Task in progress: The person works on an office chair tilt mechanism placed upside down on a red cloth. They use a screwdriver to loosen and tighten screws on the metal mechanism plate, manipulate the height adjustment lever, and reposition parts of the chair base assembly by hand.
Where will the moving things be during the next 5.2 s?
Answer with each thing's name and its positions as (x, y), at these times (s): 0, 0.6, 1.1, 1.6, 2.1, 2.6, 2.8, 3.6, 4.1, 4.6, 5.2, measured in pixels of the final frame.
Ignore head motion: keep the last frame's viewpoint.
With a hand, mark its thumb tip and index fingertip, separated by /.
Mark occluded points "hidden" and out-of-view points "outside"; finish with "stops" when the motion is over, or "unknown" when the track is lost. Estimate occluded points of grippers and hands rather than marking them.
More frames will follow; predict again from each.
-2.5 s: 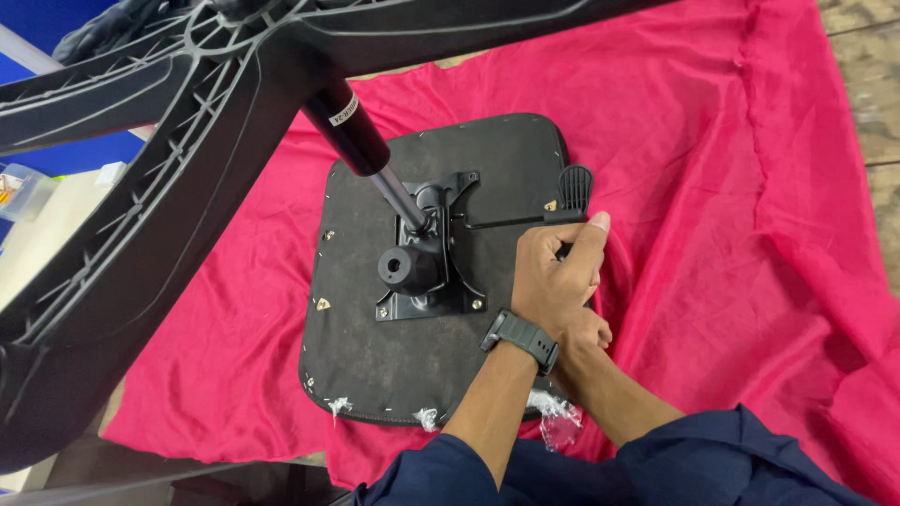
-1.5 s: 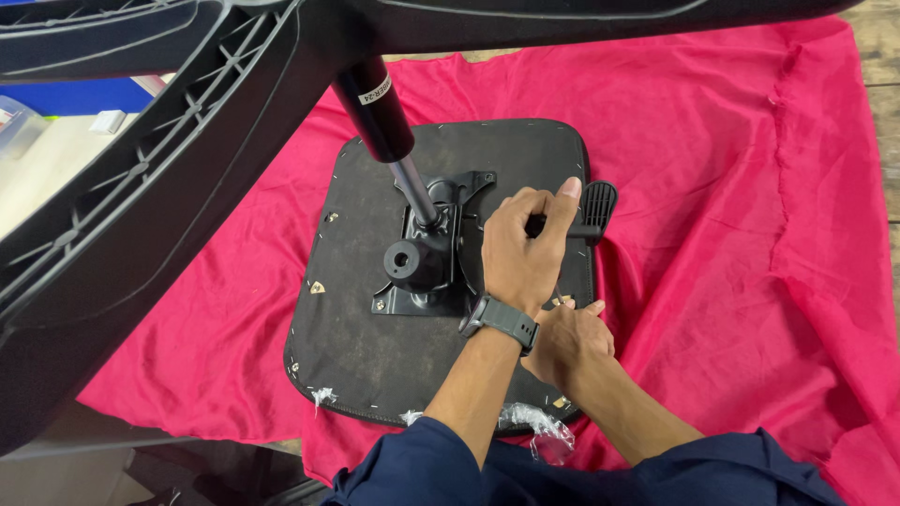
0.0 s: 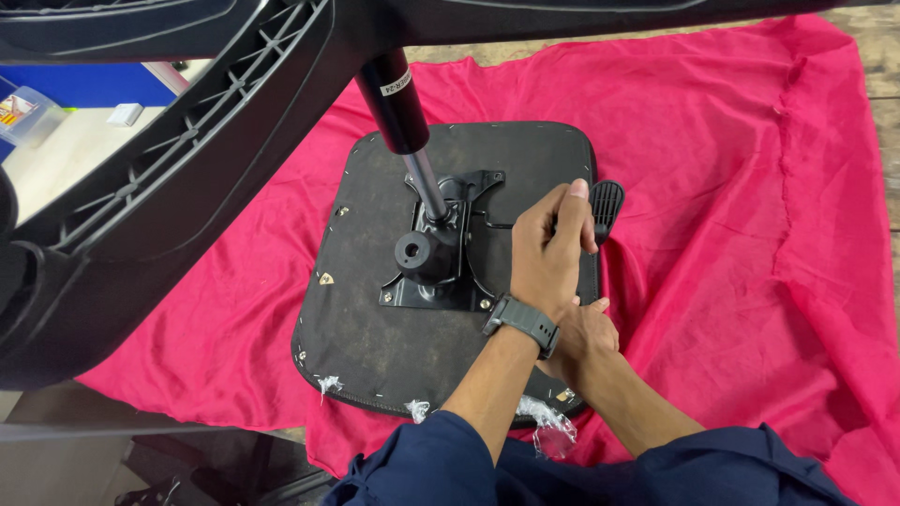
screwdriver with dark red and black handle: (557, 231) (554, 231) (585, 231) (577, 225) (578, 243) (558, 253) (545, 247) (541, 262) (553, 257) (568, 240) (575, 224)
left hand: (578, 187)/(583, 239) (588, 187)/(570, 249) (640, 204)/(613, 239) (609, 191)/(615, 234) (579, 177)/(590, 226) (541, 169)/(562, 214) (511, 165)/(537, 204) (530, 198)/(537, 219) (542, 193)/(560, 226) (567, 189)/(575, 232) (613, 195)/(600, 217)
right hand: (526, 353)/(558, 303) (532, 356)/(562, 309) (537, 357)/(562, 310) (539, 360)/(563, 315) (559, 343)/(567, 318) (535, 353)/(565, 334) (536, 351)/(563, 327) (529, 347)/(559, 331) (529, 346)/(561, 332) (543, 344)/(555, 326) unknown

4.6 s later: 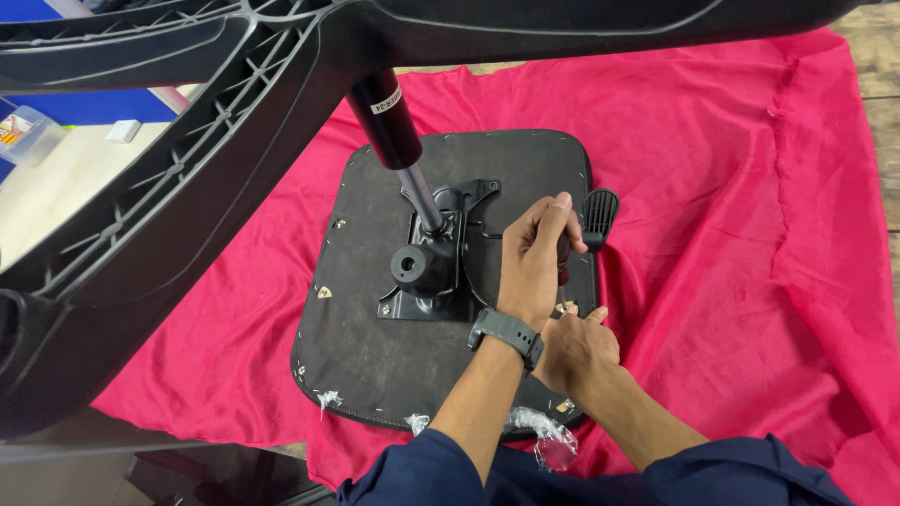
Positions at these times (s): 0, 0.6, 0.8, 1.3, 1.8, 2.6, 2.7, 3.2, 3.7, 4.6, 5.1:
screwdriver with dark red and black handle: (564, 250) (570, 234) (571, 241) (573, 247) (604, 248) (565, 247) (562, 247) (572, 239) (534, 239) (549, 249) (535, 242)
left hand: (562, 199)/(572, 242) (608, 205)/(596, 227) (616, 208)/(621, 234) (608, 208)/(598, 266) (650, 221)/(630, 247) (598, 211)/(588, 238) (596, 209)/(584, 234) (601, 216)/(602, 244) (556, 200)/(561, 246) (562, 203)/(571, 249) (568, 202)/(561, 226)

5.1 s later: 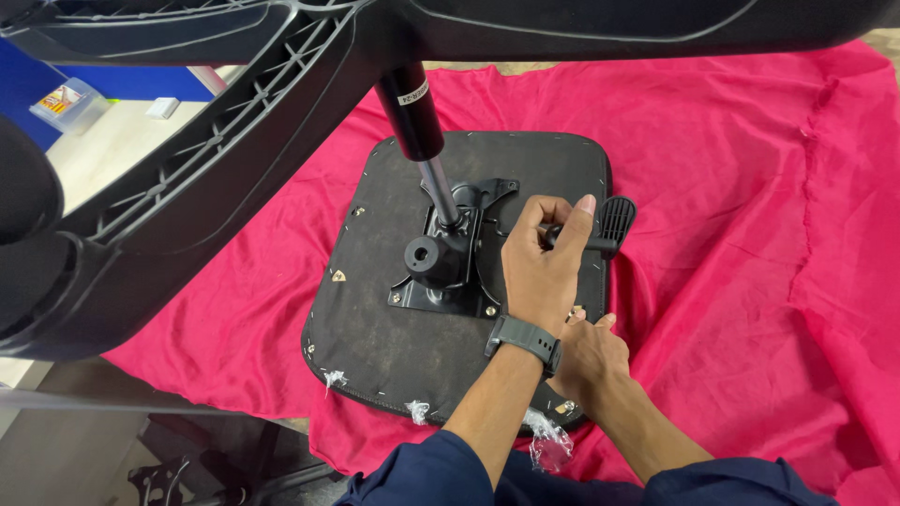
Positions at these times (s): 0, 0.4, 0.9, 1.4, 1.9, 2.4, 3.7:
screwdriver with dark red and black handle: (551, 240) (551, 243) (557, 252) (580, 252) (568, 245) (574, 249) (564, 242)
left hand: (588, 204)/(578, 227) (570, 198)/(584, 241) (582, 198)/(583, 241) (565, 193)/(594, 256) (616, 212)/(598, 240) (605, 210)/(609, 258) (602, 194)/(599, 241)
right hand: (556, 378)/(581, 309) (557, 378)/(584, 307) (581, 367)/(581, 314) (554, 380)/(592, 308) (560, 366)/(586, 313) stops

